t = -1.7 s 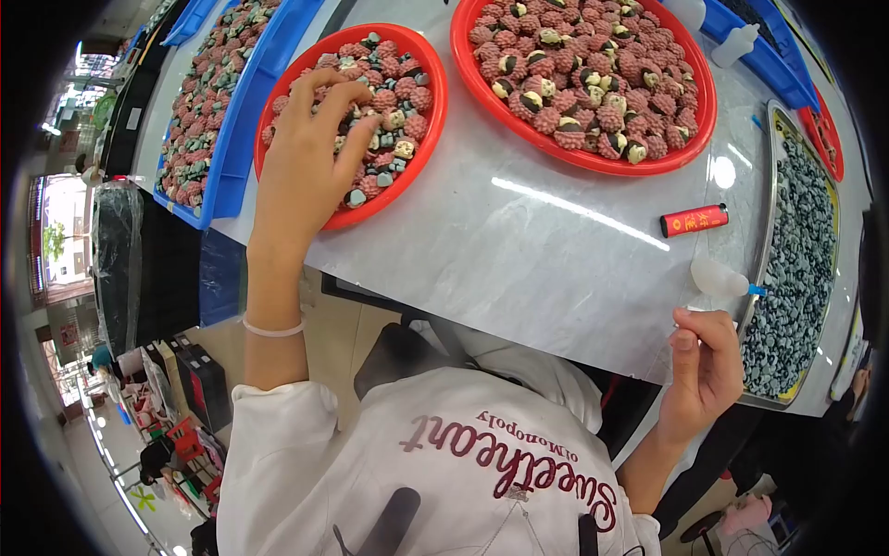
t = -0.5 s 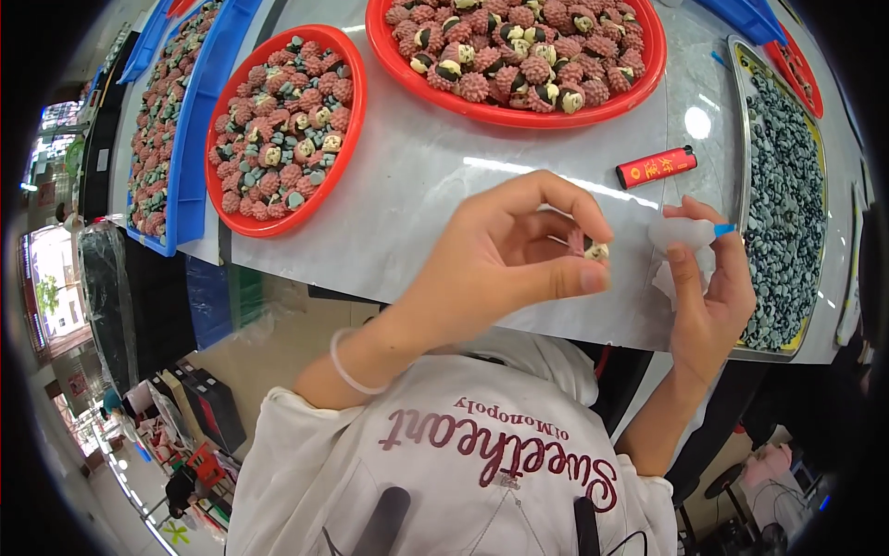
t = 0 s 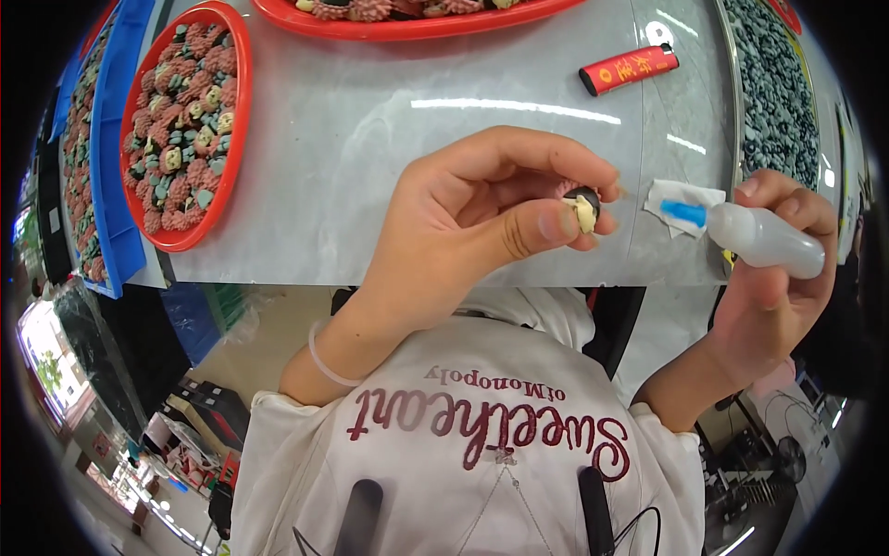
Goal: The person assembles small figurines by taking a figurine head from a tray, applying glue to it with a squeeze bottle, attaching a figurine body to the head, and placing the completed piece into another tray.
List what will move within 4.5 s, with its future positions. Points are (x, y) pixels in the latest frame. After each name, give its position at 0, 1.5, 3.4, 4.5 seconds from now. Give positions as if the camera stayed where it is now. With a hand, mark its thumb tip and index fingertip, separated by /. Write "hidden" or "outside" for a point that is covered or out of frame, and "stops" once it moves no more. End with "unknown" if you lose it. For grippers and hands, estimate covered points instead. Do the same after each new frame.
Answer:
glue squeeze bottle with blue tip: (758, 238) (672, 144) stops
pink-haired figurine head: (581, 208) (578, 220) (588, 232) (599, 237)
blue-grey figurine body: hidden hidden (785, 179) (648, 244)
left hand: (581, 218)/(590, 171) (575, 232)/(580, 186) (592, 246)/(593, 203) (607, 254)/(588, 184)
right hand: (770, 295)/(777, 189) (700, 165)/(715, 129) (789, 192)/(794, 171) (639, 267)/(683, 223)

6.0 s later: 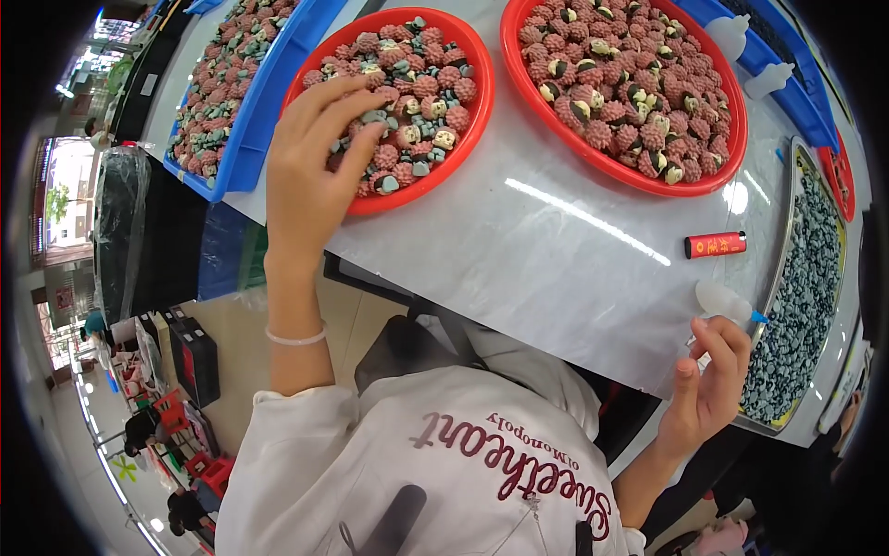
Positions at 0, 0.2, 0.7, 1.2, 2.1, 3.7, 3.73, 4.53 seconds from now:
glue squeeze bottle with blue tip: (724, 302) (724, 302) (724, 302) (724, 302) (724, 302) (724, 302) (724, 302) (705, 308)
left hand: (377, 127)/(381, 96) (379, 99)/(372, 69) (419, 118)/(416, 90) (379, 141)/(390, 103) (395, 83)/(386, 71) (433, 97)/(429, 57) (432, 83)/(425, 50) (660, 283)/(666, 278)
right hand: (678, 360)/(700, 324) (680, 350)/(700, 320) (685, 341)/(695, 322) (697, 343)/(703, 328) (698, 350)/(700, 335) (697, 350)/(702, 337) (698, 351)/(702, 339) (697, 313)/(718, 280)

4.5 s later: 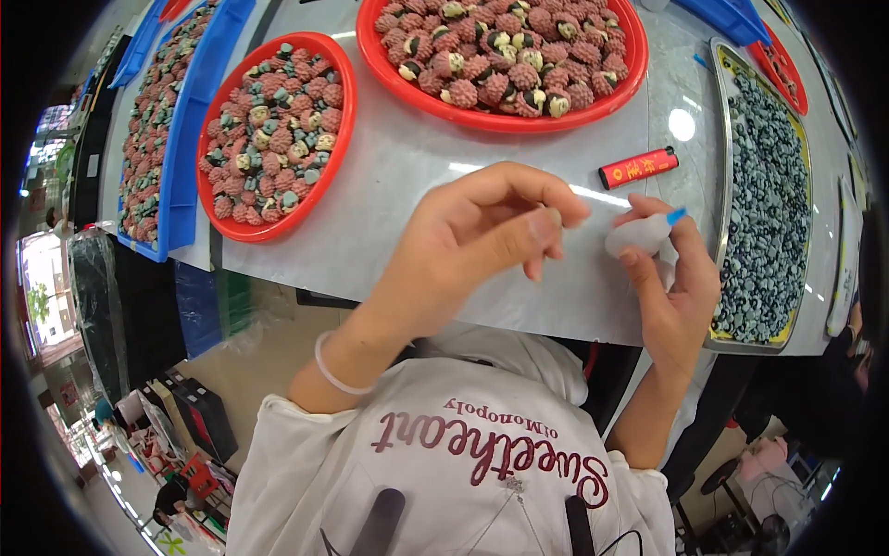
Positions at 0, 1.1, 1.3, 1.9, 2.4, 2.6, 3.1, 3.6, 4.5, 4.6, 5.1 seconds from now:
glue squeeze bottle with blue tip: (639, 235) (691, 309) (682, 315) (685, 220) (645, 223) stops
pink-haired figurine head: hidden (580, 266) (574, 269) (580, 269) (580, 269) (576, 270) (581, 274) (584, 281) (589, 288) stops
blue-grey figurine body: hidden hidden hidden hidden hidden hidden (709, 304) (607, 287) (609, 294) stops
left hand: (550, 220)/(565, 213) (584, 285)/(587, 241) (579, 285)/(584, 243) (579, 283)/(587, 243) (580, 285)/(583, 244) (575, 283)/(579, 243) (588, 283)/(583, 241) (585, 292)/(583, 248) (589, 304)/(591, 256) stops
right hand: (634, 244)/(652, 201) (712, 360)/(737, 277) (685, 379)/(718, 295) (671, 238)/(712, 209) (747, 296)/(756, 279) (749, 286)/(756, 272) (722, 323)/(714, 282) (598, 307)/(631, 284) (601, 316)/(635, 286) (604, 313)/(634, 285) (606, 307)/(628, 293)

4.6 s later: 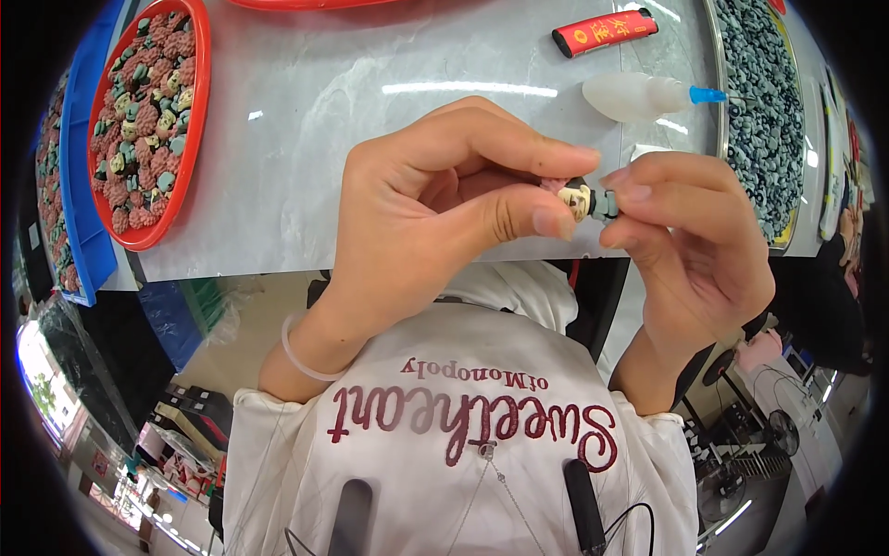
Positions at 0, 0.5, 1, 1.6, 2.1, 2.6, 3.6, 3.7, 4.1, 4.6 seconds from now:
glue squeeze bottle with blue tip: (638, 97) (638, 97) (638, 97) (638, 97) (638, 97) (638, 97) (638, 97) (638, 97) (638, 97) (686, 183)
pink-haired figurine head: (572, 199) (572, 197) (593, 207) (626, 193) (624, 199) (140, 113) hidden hidden hidden hidden
blue-grey figurine body: (604, 204) (602, 208) (590, 246) (594, 216) (589, 209) (152, 129) hidden hidden hidden hidden
pink-haired figurine head: hidden hidden hidden hidden hidden hidden hidden hidden (447, 13) (520, 151)
left hand: (577, 223)/(567, 152) (577, 220)/(571, 147) (579, 205)/(567, 104) (584, 241)/(586, 197) (583, 261)/(585, 150) (184, 134)/(140, 87) outside outside (431, 29)/outside (497, 142)/(523, 117)
right hand: (597, 231)/(639, 188) (598, 221)/(630, 199) (564, 312)/(580, 154) (567, 252)/(646, 142) (600, 229)/(655, 210) (634, 230)/(670, 209) (650, 205)/(667, 191) (654, 206)/(668, 191) (675, 145)/(694, 111) (689, 226)/(691, 133)

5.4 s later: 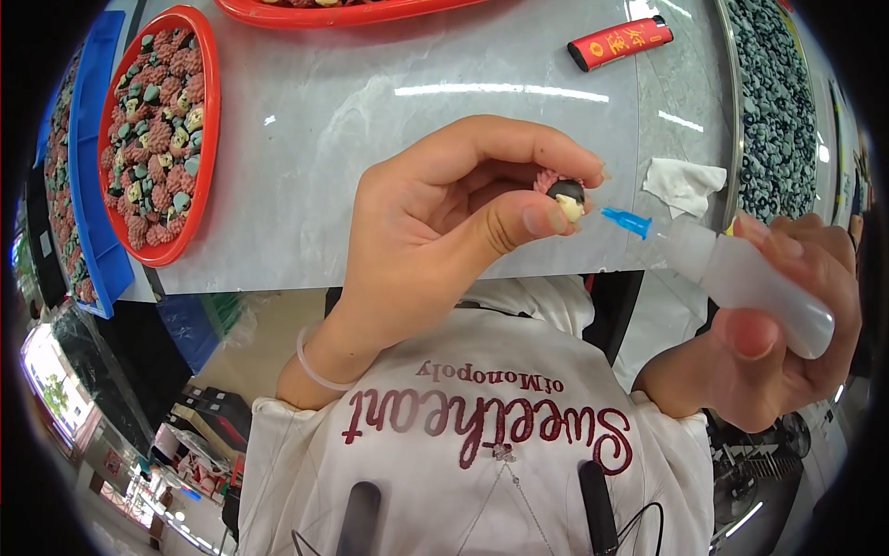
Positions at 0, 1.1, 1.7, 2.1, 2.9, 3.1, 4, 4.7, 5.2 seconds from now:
glue squeeze bottle with blue tip: (747, 279) (656, 140) stops
pink-haired figurine head: (563, 197) (548, 195) (562, 205) (567, 210) (568, 219) (569, 217) (575, 215) (634, 237) (636, 251)
blue-grey figurine body: hidden hidden hidden (765, 232) (605, 226) (600, 224) (608, 228) (612, 272) (598, 254)
left hand: (577, 219)/(572, 156) (555, 218)/(540, 152) (565, 227)/(564, 165) (576, 230)/(557, 157) (575, 251)/(554, 168) (575, 262)/(556, 177) (584, 241)/(564, 160) (569, 205)/(572, 138) (593, 307)/(587, 230)
right hand: (756, 319)/(794, 223) (667, 163)/(692, 114) (801, 194)/(808, 172) (783, 255)/(779, 214) (588, 256)/(641, 215) (580, 243)/(631, 213) (604, 253)/(641, 220) (569, 323)/(632, 187) (589, 310)/(663, 214)

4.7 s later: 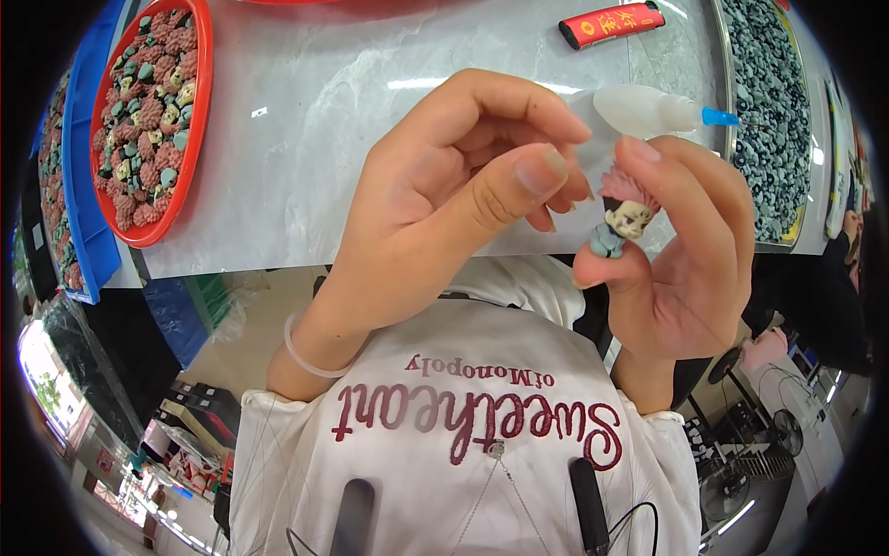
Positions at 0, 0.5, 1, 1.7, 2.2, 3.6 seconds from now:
pink-haired figurine head: (629, 204) (632, 220) (576, 192) hidden hidden hidden
blue-grey figurine body: (607, 242) (592, 223) (540, 235) hidden hidden hidden
left hand: (560, 161)/(563, 109) (587, 278)/(579, 202) (562, 346)/(554, 121) (139, 110)/(121, 85) (164, 105)/(147, 76) (573, 238)/(587, 186)
right hand: (562, 297)/(626, 153) (583, 284)/(658, 179) (587, 266)/(649, 207) (633, 212)/(647, 187) (625, 206)/(636, 186) (625, 151)/(644, 90)

